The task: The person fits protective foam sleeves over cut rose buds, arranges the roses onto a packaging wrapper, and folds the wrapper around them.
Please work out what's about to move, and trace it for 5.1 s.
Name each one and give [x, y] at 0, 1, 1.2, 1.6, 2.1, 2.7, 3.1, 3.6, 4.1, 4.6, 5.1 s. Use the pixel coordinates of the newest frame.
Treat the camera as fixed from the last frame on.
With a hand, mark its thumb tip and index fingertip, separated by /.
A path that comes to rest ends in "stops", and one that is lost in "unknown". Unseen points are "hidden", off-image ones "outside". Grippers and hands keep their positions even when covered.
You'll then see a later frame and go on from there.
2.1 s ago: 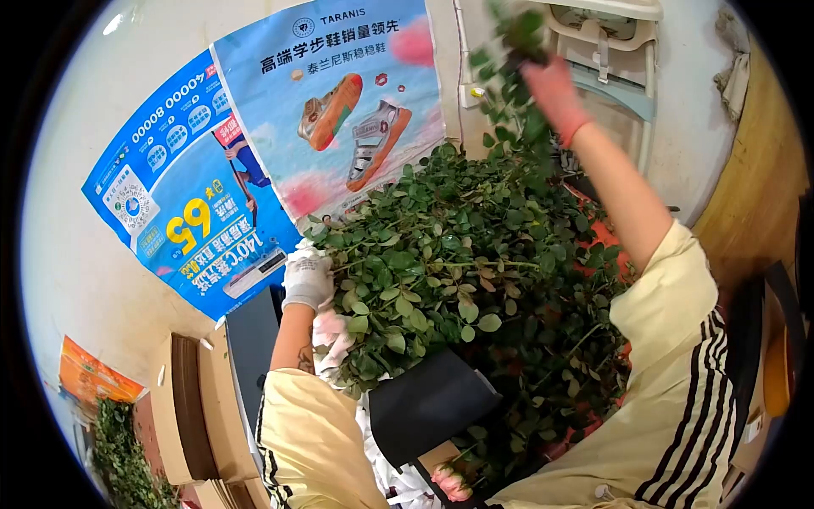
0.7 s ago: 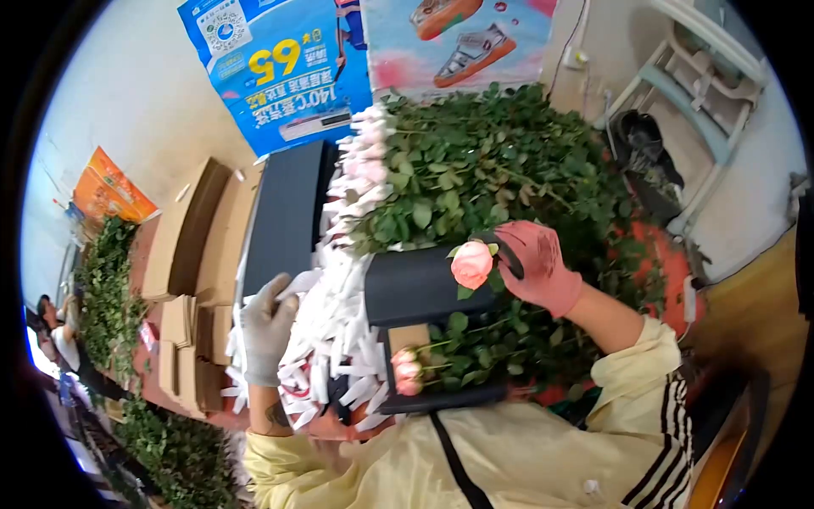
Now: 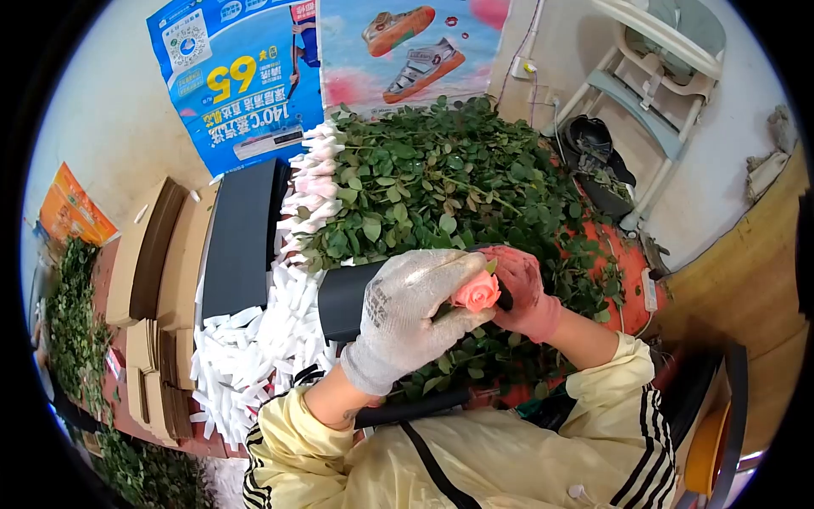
pink rose with leafy stem: [478, 291] [409, 330] [443, 351] [460, 362] [360, 363] [360, 351] stops
left hand: [478, 312]/[475, 262] [414, 373]/[386, 315] [455, 373]/[443, 324] [463, 378]/[461, 343] [342, 392]/[346, 382] [374, 397]/[377, 386] [372, 400]/[377, 390] [356, 399]/[352, 378] [358, 402]/[349, 367] [363, 403]/[354, 367] [371, 392]/[378, 380]
right hand: [483, 288]/[478, 261] [444, 335]/[430, 311] [462, 346]/[448, 319] [467, 347]/[458, 323] [405, 335]/[401, 341] [393, 368]/[382, 360] [393, 362]/[388, 356] [394, 365]/[394, 357] [395, 372]/[387, 355] [396, 371]/[391, 356] [396, 364]/[389, 348]

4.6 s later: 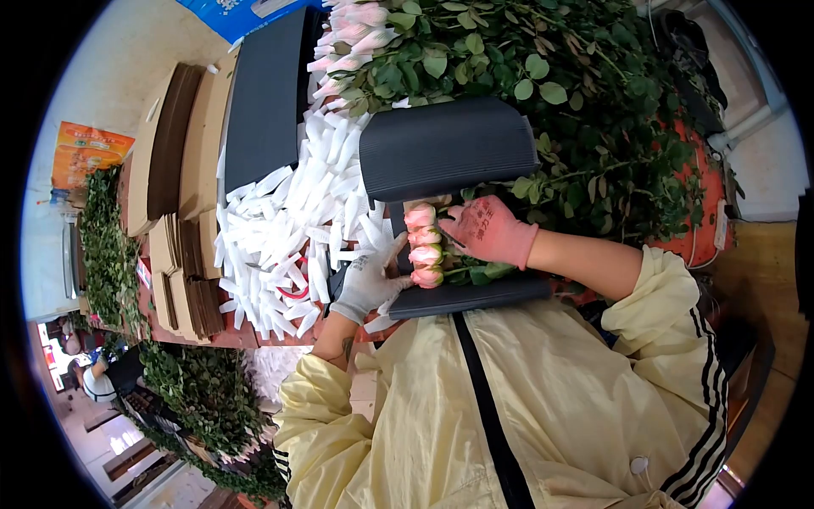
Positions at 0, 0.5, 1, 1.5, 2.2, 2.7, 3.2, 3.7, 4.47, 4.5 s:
left hand: [412, 282]/[405, 235] [426, 274]/[435, 257] [424, 268]/[433, 250] [404, 257]/[403, 244] [407, 247]/[406, 248] [427, 245]/[434, 229] [432, 238]/[432, 219] stops
right hand: [458, 244]/[452, 224] [460, 237]/[452, 215] [460, 222]/[446, 205] [462, 220]/[445, 205] [466, 228]/[450, 209] [459, 224]/[451, 210] [440, 1]/outside outside outside outside

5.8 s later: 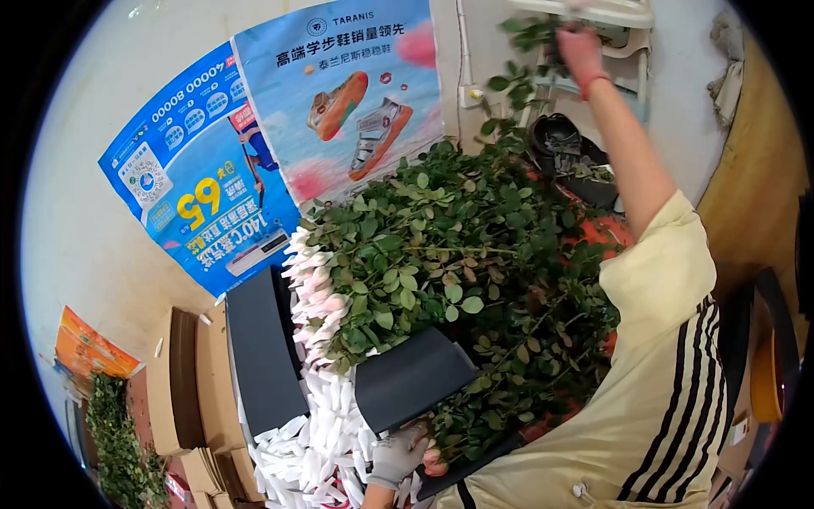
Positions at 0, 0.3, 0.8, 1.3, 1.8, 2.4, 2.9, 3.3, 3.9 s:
pink rose with leafy stem: [541, 38] [587, 27] [329, 257] [348, 162] [385, 297] [479, 317] [530, 325] [525, 322] [633, 83]
white foam sleeve: hidden [648, 6] [312, 261] [318, 168] [357, 316] [297, 405] hidden hidden hidden
left hand: [426, 441]/[424, 428] [426, 441]/[423, 427] [427, 441]/[422, 428] [417, 440]/[411, 412] [357, 328]/[341, 309] [306, 425]/[281, 407] [542, 353]/[527, 301] [538, 353]/[530, 301] [431, 463]/[425, 441]
right hand: [559, 40]/[566, 35] [606, 17]/[601, 13] [346, 253]/[348, 252] [388, 171]/[377, 145] [433, 315]/[425, 284] [507, 303]/[502, 283] [521, 319]/[527, 295] [526, 316]/[525, 289] [655, 92]/[641, 74]

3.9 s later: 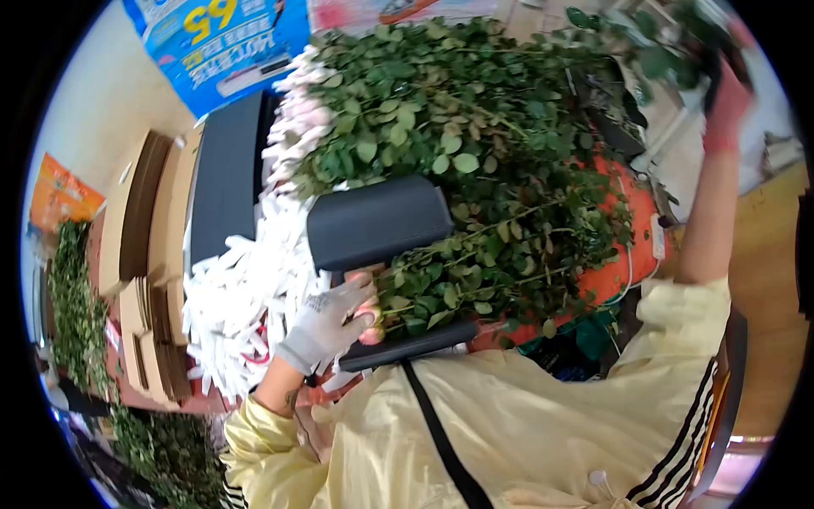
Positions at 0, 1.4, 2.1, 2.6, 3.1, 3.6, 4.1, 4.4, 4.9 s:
pink rose with leafy stem: [706, 32] [428, 224] [361, 276] [352, 274] [359, 275] stops
left hand: [368, 318]/[369, 289] [382, 314]/[379, 283] [385, 324]/[368, 289] [382, 330]/[368, 299] [381, 330]/[368, 297] [348, 290]/[359, 276] [341, 291]/[355, 277] [357, 290]/[356, 279] [360, 289]/[358, 278]
right hand: [724, 48]/[715, 34] [532, 210]/[513, 210] [407, 270]/[384, 261] [387, 281]/[365, 275] [394, 281]/[385, 273] [393, 277]/[379, 266] [383, 290]/[383, 282] [386, 298]/[386, 286] [386, 310]/[388, 297]

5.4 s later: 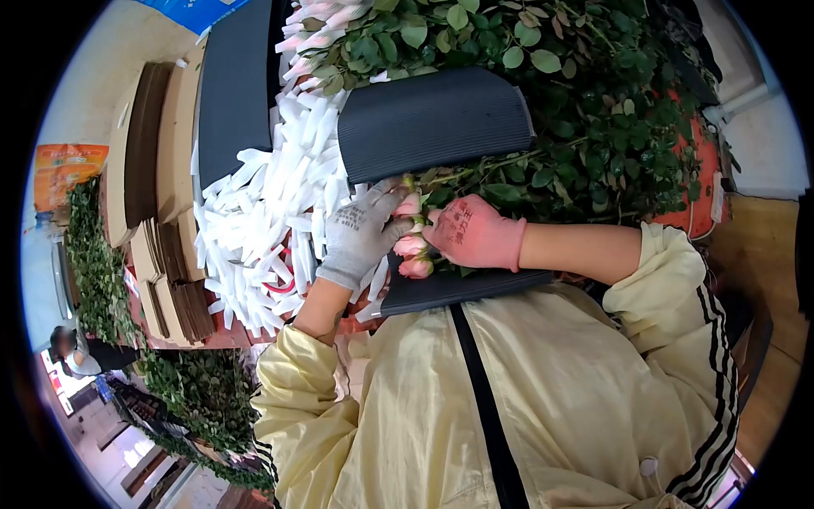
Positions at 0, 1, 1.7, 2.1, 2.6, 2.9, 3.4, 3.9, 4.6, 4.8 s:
black corrugated wrapper: [434, 126] [434, 126] [434, 126] [434, 126] [434, 126] [434, 126] [434, 126] [435, 116] [472, 280] [449, 241]
left hand: [410, 226]/[402, 191] [414, 238]/[402, 188] [418, 245]/[402, 192] [416, 244]/[402, 191] [408, 286]/[414, 276] [410, 280]/[419, 268] [416, 277]/[419, 265] [422, 263]/[424, 237] [401, 318]/[404, 275] [408, 322]/[419, 286]
right hand: [444, 247]/[445, 233] [449, 269]/[440, 261] [449, 256]/[437, 254] [445, 264]/[449, 250] [445, 264]/[449, 240] [449, 239]/[444, 215] [446, 234]/[443, 214] [501, 85]/[501, 58] [620, 277]/[571, 259] [439, 257]/[402, 222]

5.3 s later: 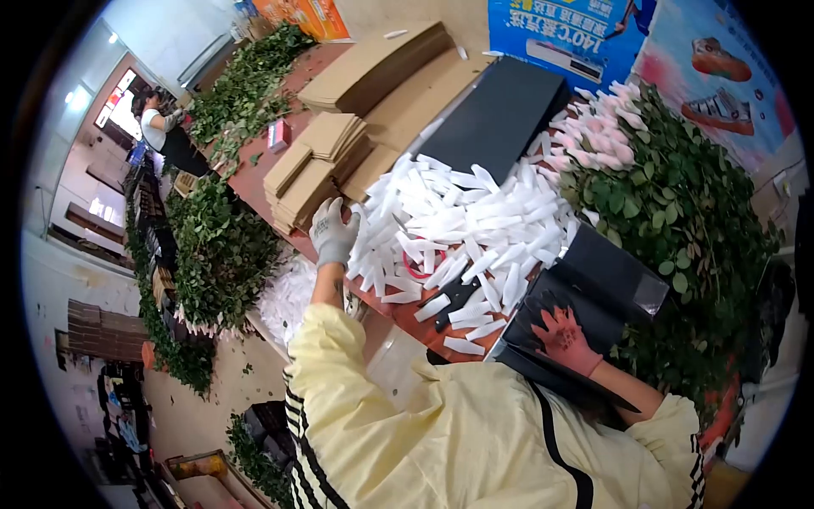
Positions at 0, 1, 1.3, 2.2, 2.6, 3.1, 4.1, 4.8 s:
black corrugated wrapper: [560, 341] [560, 341] [560, 341] [554, 350] [548, 324] [561, 339] [576, 338] [653, 294]
small brown cardboard piece: [303, 193] [307, 186] [346, 175] [624, 342] [581, 340] [568, 329] [560, 321] [560, 321]
left hand: [355, 215]/[337, 198] [309, 205]/[279, 196] [328, 208]/[325, 192] [535, 386]/[554, 362] [531, 369]/[533, 359] [545, 380]/[553, 365] [528, 366]/[540, 355] [659, 192]/[657, 182]
right hand: [535, 353]/[533, 327] [535, 355]/[535, 328] [533, 356]/[536, 327] [639, 362]/[636, 326] [592, 347]/[587, 339] [578, 340]/[583, 346] [645, 254]/[654, 234] [684, 151]/[688, 160]

